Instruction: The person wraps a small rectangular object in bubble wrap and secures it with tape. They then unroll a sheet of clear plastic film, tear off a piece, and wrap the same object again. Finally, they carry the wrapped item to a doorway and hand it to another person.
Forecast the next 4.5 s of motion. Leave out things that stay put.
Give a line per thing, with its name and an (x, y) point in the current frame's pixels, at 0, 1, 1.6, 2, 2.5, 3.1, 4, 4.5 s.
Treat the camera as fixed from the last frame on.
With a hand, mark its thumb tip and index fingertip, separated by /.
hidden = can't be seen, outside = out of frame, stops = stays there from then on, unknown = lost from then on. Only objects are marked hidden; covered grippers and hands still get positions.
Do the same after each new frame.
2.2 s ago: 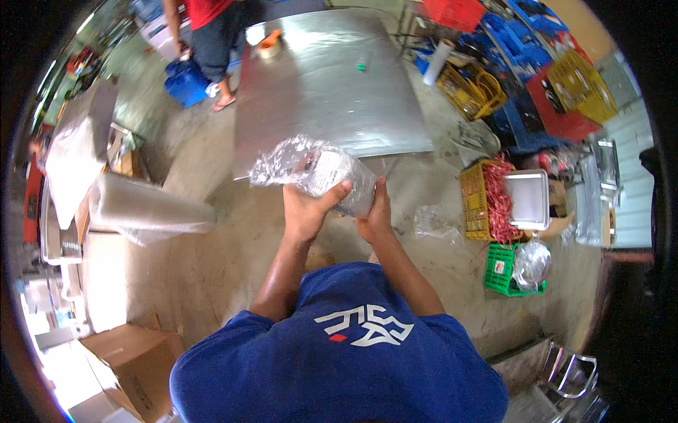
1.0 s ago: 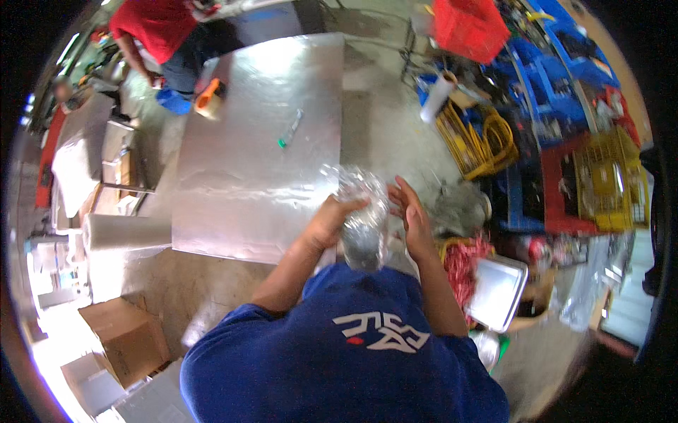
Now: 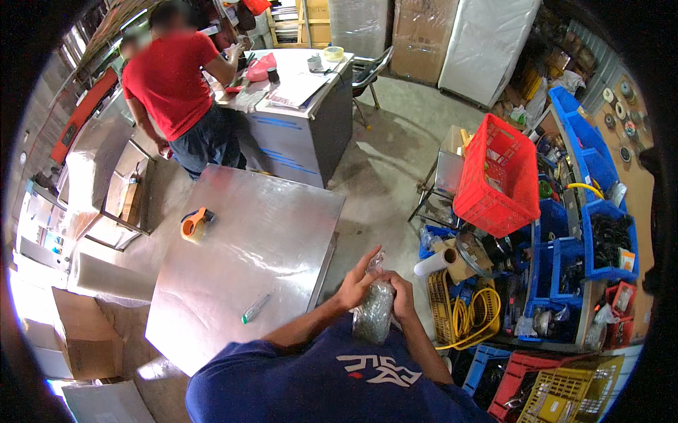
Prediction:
bubble-wrapped rectangular package: (374, 308) (396, 140) (386, 80) (405, 57) (434, 61) (483, 62) (549, 104) (573, 130)
left hand: (377, 272)/(378, 252) (375, 121)/(379, 125) (377, 71)/(383, 76) (398, 49)/(402, 52) (431, 50)/(429, 55) (482, 52)/(487, 56) (550, 100)/(551, 100) (573, 124)/(574, 125)
right hand: (387, 279)/(377, 277) (384, 121)/(377, 116) (390, 62)/(386, 62) (407, 53)/(409, 57) (434, 55)/(433, 60) (491, 71)/(489, 73) (574, 55)/(582, 54) (609, 96)/(613, 94)

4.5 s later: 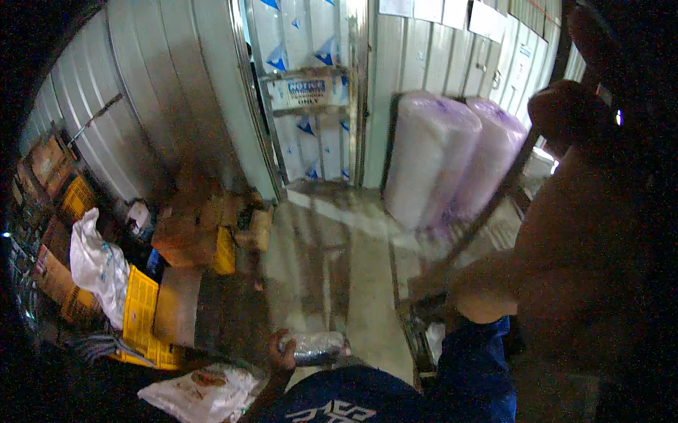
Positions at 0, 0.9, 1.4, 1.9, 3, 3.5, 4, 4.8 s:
bubble-wrapped rectangular package: (315, 348) (303, 155) (252, 60) (271, 8) hidden hidden hidden (255, 2)
metal door with notice sign: (307, 90) (307, 90) (305, 93) (296, 96) (301, 91) (292, 91) stops
left hand: (287, 343)/(281, 333) (290, 152)/(285, 150) (249, 58)/(242, 50) (269, 0)/outside unknown

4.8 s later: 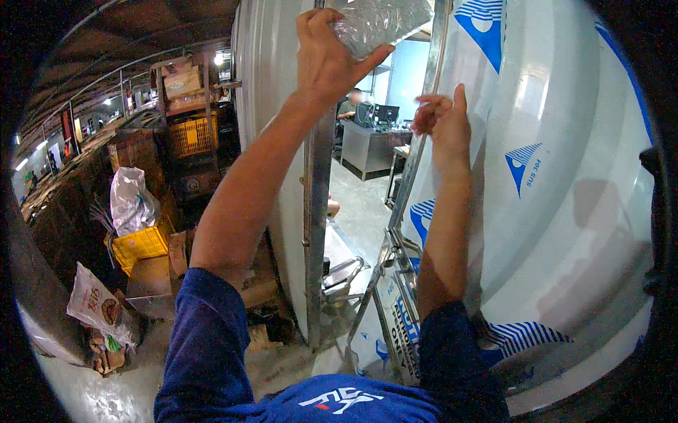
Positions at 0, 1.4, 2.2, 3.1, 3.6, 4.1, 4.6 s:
bubble-wrapped rectangular package: (381, 21) (229, 145) (346, 208) (329, 216) (321, 217) (286, 133) (282, 113)
metal door with notice sign: (424, 296) (428, 313) (430, 310) (430, 295) stops
left hand: (386, 47)/(340, 9) (177, 141)/(175, 134) (295, 198)/(323, 202) (283, 203)/(308, 209) (274, 206)/(300, 210) (272, 151)/(220, 127) (268, 140)/(210, 108)
right hand: (458, 87)/(412, 99) (393, 267)/(404, 269) (388, 269)/(396, 271) (390, 267)/(398, 270) (387, 267)/(395, 270) (386, 262)/(395, 267) (387, 260)/(398, 264)

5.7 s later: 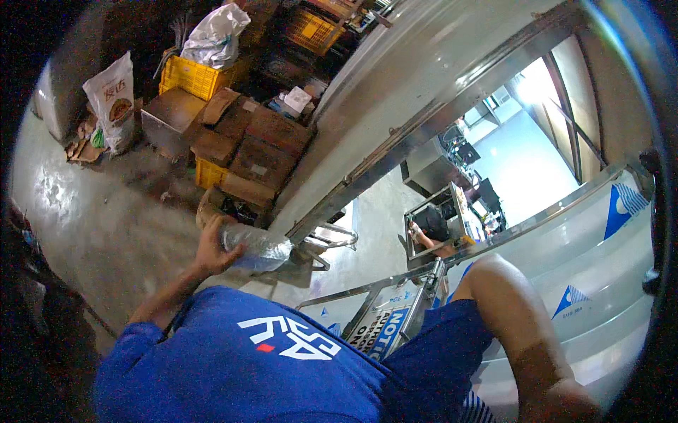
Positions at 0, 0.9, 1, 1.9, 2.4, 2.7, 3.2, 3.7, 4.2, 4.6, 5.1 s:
bubble-wrapped rectangular package: (255, 249) (334, 200) (371, 150) (454, 92) (382, 159) (303, 247) (282, 260) (208, 261) (153, 269) (155, 203) (112, 145)
metal door with notice sign: (413, 307) (413, 307) (413, 307) (413, 307) (413, 307) (413, 307) (413, 307) (400, 304) (407, 338) (397, 312) hidden
left hand: (243, 243)/(233, 218) (309, 191)/(298, 162) (328, 142)/(317, 116) (386, 43)/(383, 35) (350, 141)/(345, 114) (291, 232)/(283, 216) (277, 254)/(278, 237) (181, 263)/(174, 257) (149, 246)/(143, 249) (135, 198)/(141, 204) (101, 155)/(113, 148)

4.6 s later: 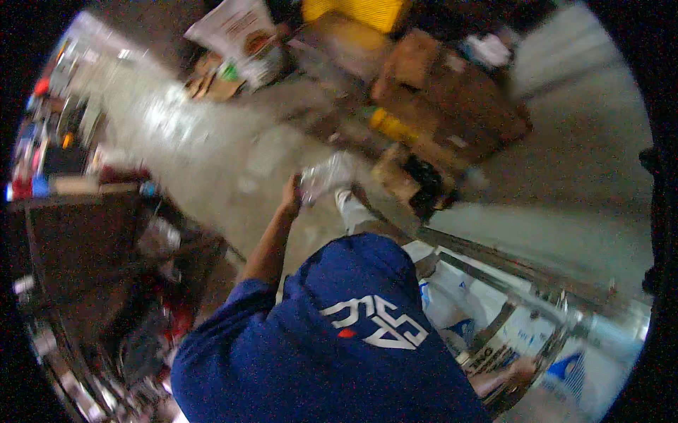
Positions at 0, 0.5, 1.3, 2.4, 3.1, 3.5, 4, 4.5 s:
bubble-wrapped rectangular package: (327, 177) (259, 112) (121, 87) (64, 100) (50, 151) (40, 179) (41, 214) (42, 226)
left hand: (301, 172)/(307, 173) (244, 126)/(261, 117) (109, 96)/(110, 96) (58, 113)/(63, 109) (45, 163)/(49, 167) (39, 187)/(41, 189) (38, 219)/(40, 227) (45, 258)/(47, 258)
right hand: (538, 341)/(537, 346) (387, 186)/(392, 193) (121, 77)/(129, 75) (63, 95)/(64, 92) (48, 145)/(52, 149) (37, 172)/(39, 175) (38, 208)/(41, 211) (41, 219)/(43, 226)

